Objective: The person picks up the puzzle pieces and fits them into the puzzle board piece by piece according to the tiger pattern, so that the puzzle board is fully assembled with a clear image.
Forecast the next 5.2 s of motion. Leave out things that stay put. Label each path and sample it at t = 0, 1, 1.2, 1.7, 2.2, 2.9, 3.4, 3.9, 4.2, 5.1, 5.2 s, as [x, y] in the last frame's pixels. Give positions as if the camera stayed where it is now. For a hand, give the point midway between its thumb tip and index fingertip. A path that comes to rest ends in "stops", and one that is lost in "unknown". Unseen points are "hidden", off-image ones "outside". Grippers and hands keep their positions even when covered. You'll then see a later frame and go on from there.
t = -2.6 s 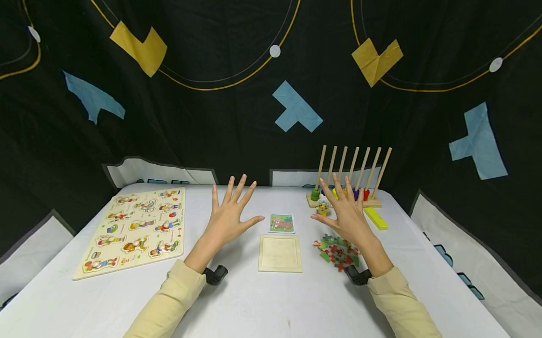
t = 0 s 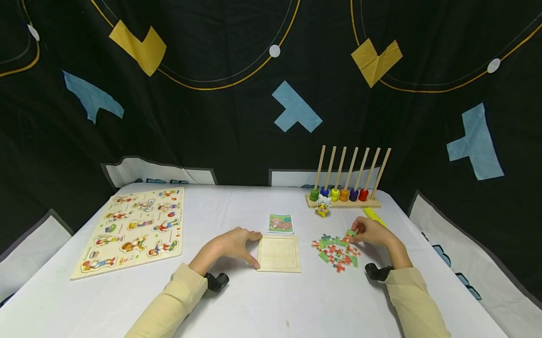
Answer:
green and orange puzzle piece: [350, 235] [338, 223] [330, 223] [306, 230] [287, 237] [270, 242] stops
right hand: [343, 234] [333, 218] [325, 219] [301, 225] [281, 230] [266, 235] [263, 238] [266, 243] [265, 243] [267, 239] [270, 237]

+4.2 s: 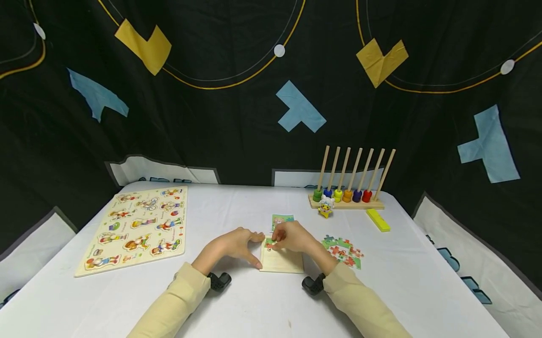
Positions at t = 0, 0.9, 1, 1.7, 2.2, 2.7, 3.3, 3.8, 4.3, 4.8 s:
mostly green puzzle piece: [341, 243] [341, 243] [341, 243] [341, 243] [341, 243] [341, 243] [342, 239] [339, 232] [330, 228] [316, 229]
right hand: [267, 244] [270, 240] [273, 237] [300, 231] [322, 232] [334, 238] [334, 238] [333, 229] [323, 224] [306, 227]

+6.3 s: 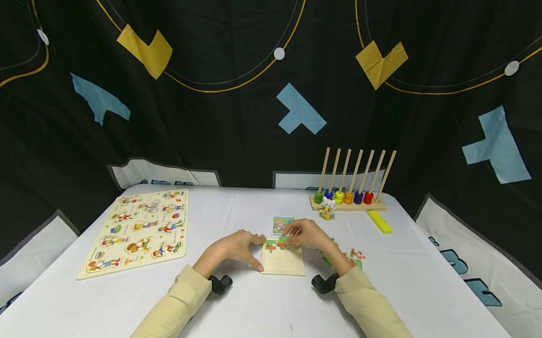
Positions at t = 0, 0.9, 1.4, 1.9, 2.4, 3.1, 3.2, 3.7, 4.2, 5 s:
right hand: [277, 238] [274, 241] [276, 242] [277, 244] [277, 244] [283, 241] [287, 239] [312, 235] [324, 241] [323, 241]

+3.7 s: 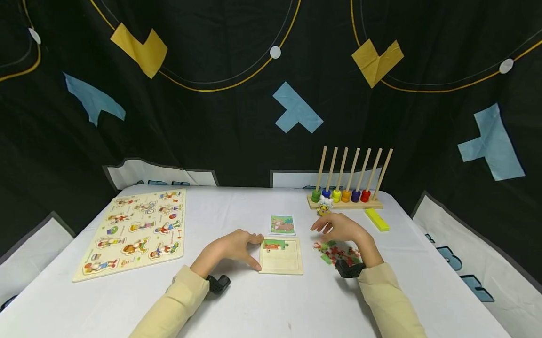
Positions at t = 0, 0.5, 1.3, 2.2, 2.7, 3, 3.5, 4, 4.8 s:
green and blue puzzle piece: hidden [326, 240] [325, 240] [322, 238] [315, 230] [309, 229] [299, 232] [293, 243] [290, 244]
right hand: [310, 234] [321, 239] [320, 239] [315, 235] [307, 228] [299, 228] [290, 232] [285, 235] [282, 241]

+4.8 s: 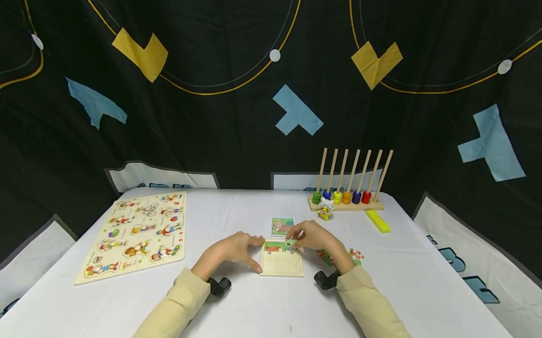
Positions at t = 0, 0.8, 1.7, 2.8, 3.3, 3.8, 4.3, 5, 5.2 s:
right hand: [283, 243] [282, 247] [283, 248] [283, 247] [289, 243] [313, 241] [338, 246] [348, 251] [347, 250]

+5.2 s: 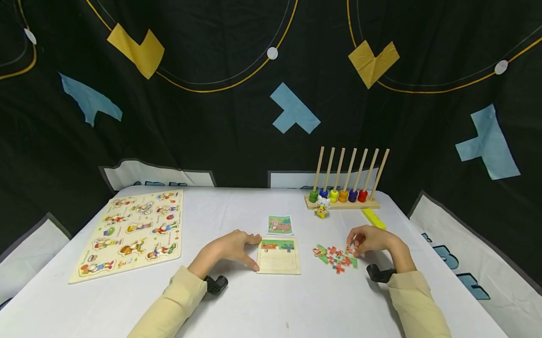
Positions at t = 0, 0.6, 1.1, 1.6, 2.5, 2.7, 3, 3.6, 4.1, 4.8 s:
orange patterned puzzle piece: [351, 250] [346, 244] [329, 241] [311, 241] [281, 248] [273, 250] [269, 251] stops
right hand: [343, 249] [337, 237] [320, 235] [303, 237] [273, 242] [267, 244] [263, 245] [260, 246] [259, 250] [260, 253]

